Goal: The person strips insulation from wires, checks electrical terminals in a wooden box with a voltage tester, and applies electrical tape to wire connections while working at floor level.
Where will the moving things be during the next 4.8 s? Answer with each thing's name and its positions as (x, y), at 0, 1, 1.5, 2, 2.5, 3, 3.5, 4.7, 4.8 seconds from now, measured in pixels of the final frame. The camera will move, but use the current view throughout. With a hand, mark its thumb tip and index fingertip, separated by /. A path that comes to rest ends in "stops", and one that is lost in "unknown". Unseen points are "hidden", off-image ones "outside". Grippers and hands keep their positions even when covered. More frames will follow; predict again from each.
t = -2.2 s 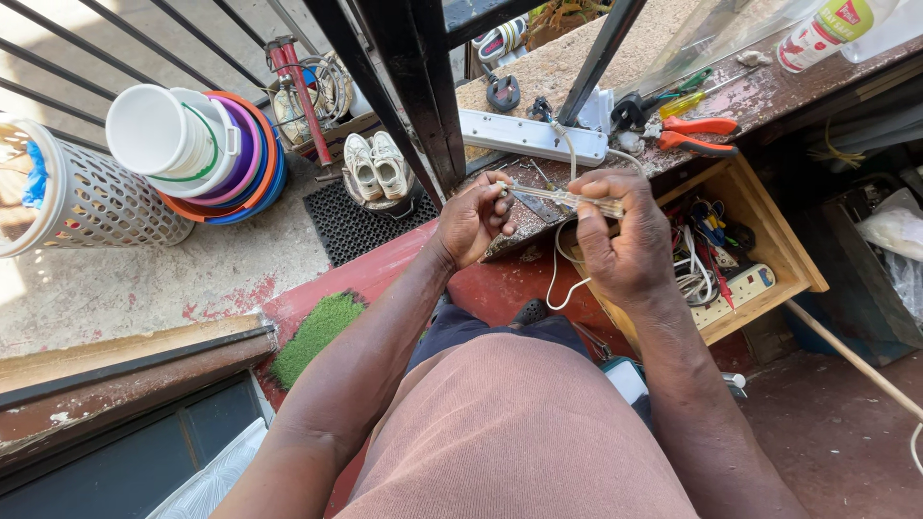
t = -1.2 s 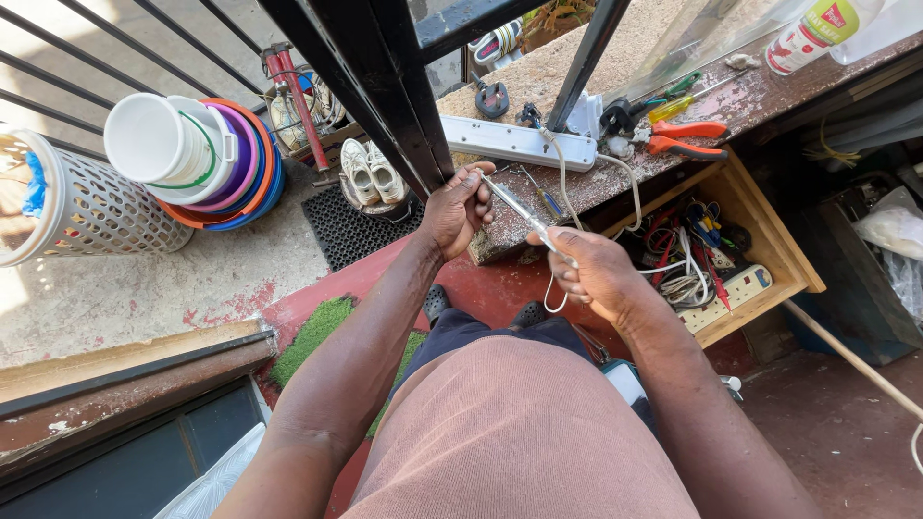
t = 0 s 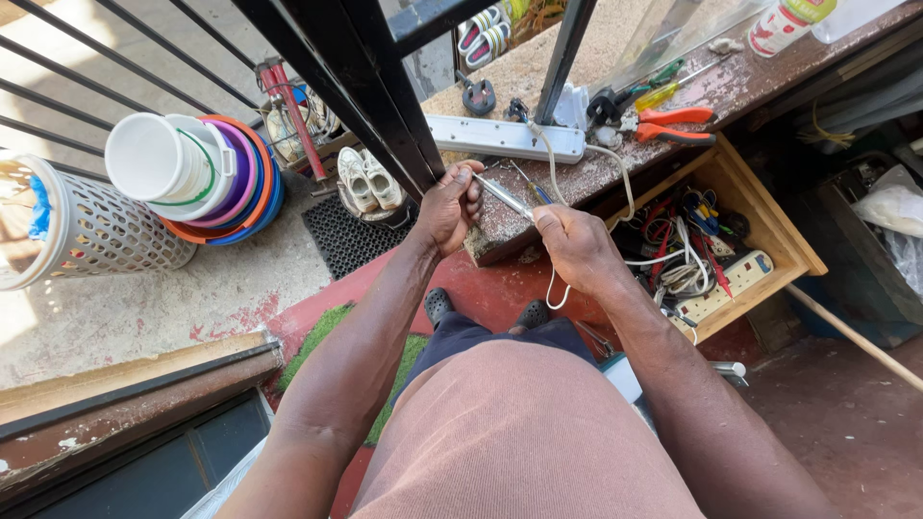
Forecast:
clear-handled tester screwdriver: (512, 202) (516, 200) (512, 199) (517, 197) (534, 198) (532, 196) (512, 206) (530, 212) (530, 212)
small metal electrical terminal: (469, 170) (472, 168) (467, 170) (471, 169) (470, 177) (473, 173) (464, 178) (529, 236) (563, 268)
left hand: (467, 165)/(479, 166) (470, 163)/(482, 164) (467, 166)/(480, 167) (469, 163)/(483, 162) (457, 175)/(475, 165) (462, 173)/(482, 168) (457, 177)/(475, 172) (522, 235)/(537, 235) (562, 267)/(576, 270)
right hand: (538, 206)/(534, 210) (529, 208)/(540, 213) (518, 213)/(541, 212) (517, 206)/(543, 209) (539, 220)/(570, 216) (535, 218)/(565, 218) (521, 228)/(537, 219) (575, 216)/(576, 215) (614, 260)/(618, 260)

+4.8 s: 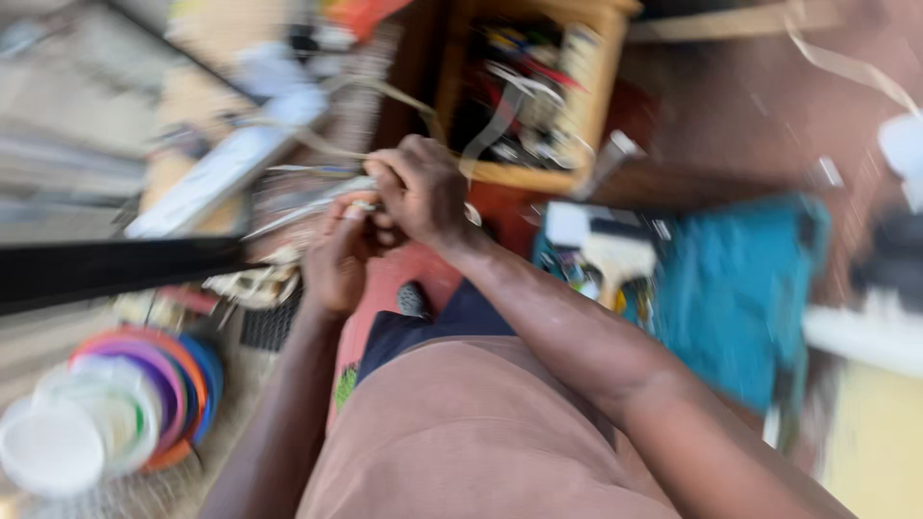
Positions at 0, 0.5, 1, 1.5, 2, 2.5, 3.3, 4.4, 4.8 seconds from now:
small metal electrical terminal: (361, 208) (595, 255) (609, 273) (615, 271) (593, 243) (534, 207) (572, 237) (599, 258) (602, 259)
wide paintbrush with black bristles: (620, 252) (620, 252) (620, 252) (621, 229) (646, 219) (556, 133) (506, 98) stops
left hand: (357, 209)/(373, 197) (588, 253)/(602, 257) (605, 270)/(614, 276) (613, 267)/(620, 274) (590, 241)/(600, 244) (532, 207)/(543, 204) (568, 235)/(577, 238) (598, 256)/(605, 261) (601, 256)/(609, 262)
right hand: (377, 163)/(382, 159) (632, 284)/(632, 283) (643, 278)/(643, 277) (620, 235)/(632, 245) (624, 246)/(658, 233) (560, 178)/(582, 149) (612, 228)/(630, 218) (610, 273)/(615, 268) (600, 271)/(609, 264)

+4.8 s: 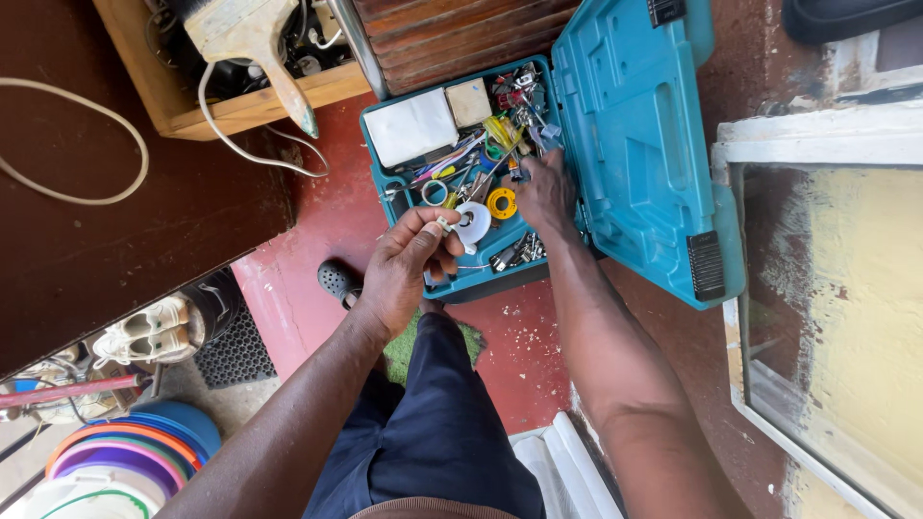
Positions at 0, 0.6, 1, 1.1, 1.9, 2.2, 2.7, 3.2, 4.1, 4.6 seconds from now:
small metal electrical terminal: (443, 223) (458, 225) (468, 227) (470, 222) (467, 230) (460, 232) (325, 260) outside outside outside
roll of black electrical tape: hidden (553, 180) (495, 211) (499, 209) (499, 209) (499, 209) hidden hidden hidden hidden
small yellow screwdriver: hidden hidden (546, 189) (546, 189) (540, 187) (538, 186) (400, 265) outside hidden hidden
left hand: (437, 222)/(459, 221) (451, 224)/(471, 223) (460, 224)/(479, 224) (460, 226)/(480, 224) (457, 228)/(477, 228) (452, 230)/(472, 231) (312, 265)/(338, 249) outside outside outside
right hand: (516, 186)/(527, 167) (534, 191)/(547, 175) (495, 213)/(499, 207) (525, 200)/(527, 194) (542, 178)/(543, 183) (543, 183)/(545, 192) (471, 222)/(458, 209) outside outside outside

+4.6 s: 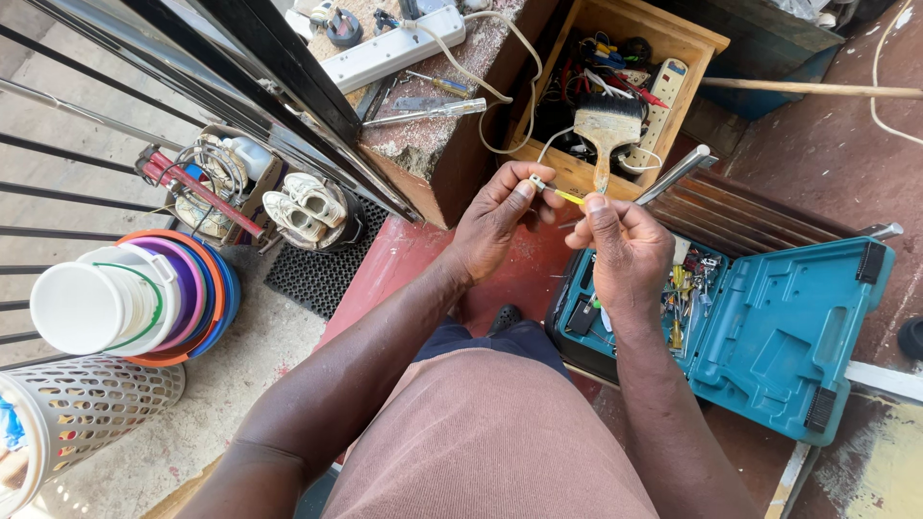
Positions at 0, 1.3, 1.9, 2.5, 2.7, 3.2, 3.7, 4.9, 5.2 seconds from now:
small metal electrical terminal: (537, 182) (545, 189) (543, 189) (532, 181) (520, 171) (524, 180) (523, 179) (529, 184) (546, 191)
small yellow screwdriver: (570, 198) (567, 202) (568, 206) (559, 193) (570, 197) (559, 200) (554, 198) (557, 189) (601, 200)
left hand: (528, 186)/(550, 177) (535, 187)/(553, 181) (537, 194)/(557, 184) (528, 184)/(547, 177) (513, 172)/(534, 166) (513, 177)/(536, 173) (514, 178)/(537, 175) (523, 183)/(540, 182) (541, 193)/(555, 192)
right hand: (596, 205)/(584, 211) (568, 204)/(567, 191) (579, 208)/(557, 226) (552, 199)/(562, 190) (552, 193)/(561, 180) (554, 201)/(559, 186) (546, 195)/(551, 182) (559, 187)/(561, 169) (583, 197)/(588, 173)

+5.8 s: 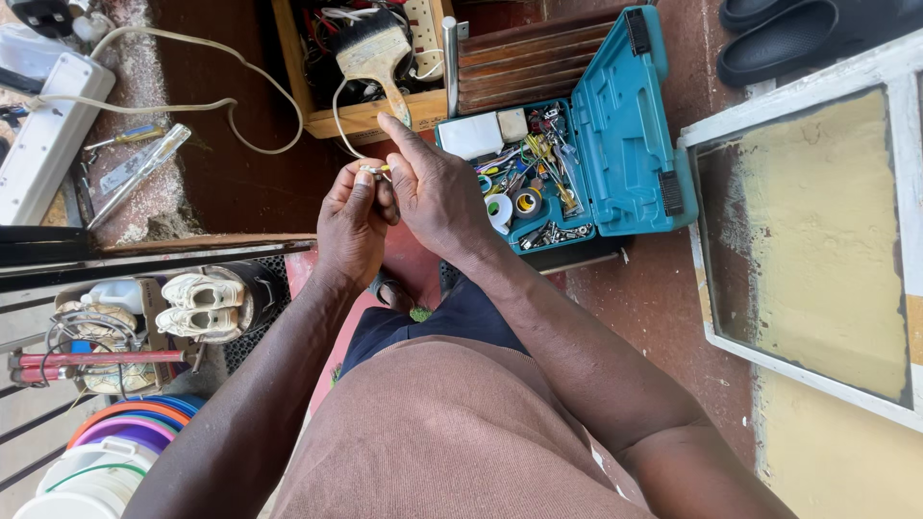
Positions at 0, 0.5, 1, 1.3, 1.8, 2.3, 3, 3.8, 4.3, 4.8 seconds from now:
small metal electrical terminal: (369, 170) (380, 165) (383, 165) (391, 170) (410, 179) (419, 182) (444, 187) (501, 199) (515, 205) (511, 207)
small yellow screwdriver: (385, 169) (398, 163) (407, 165) (431, 169) (432, 178) (441, 183) (465, 187) (548, 207) (547, 218) (561, 206)
left hand: (364, 169)/(380, 168) (374, 163)/(390, 161) (380, 164)/(396, 164) (388, 171)/(402, 170) (407, 178)/(420, 179) (418, 182)/(430, 183) (446, 186)/(458, 193) (499, 199)/(507, 204) (514, 202)/(522, 210) (511, 205)/(518, 212)
right hand: (390, 157)/(384, 112) (405, 151)/(396, 113) (413, 170)/(398, 121) (428, 173)/(424, 128) (438, 163)/(434, 144) (448, 178)/(452, 143) (473, 185)/(474, 185) (545, 211)/(553, 199) (544, 218)/(545, 215) (559, 208)/(566, 202)

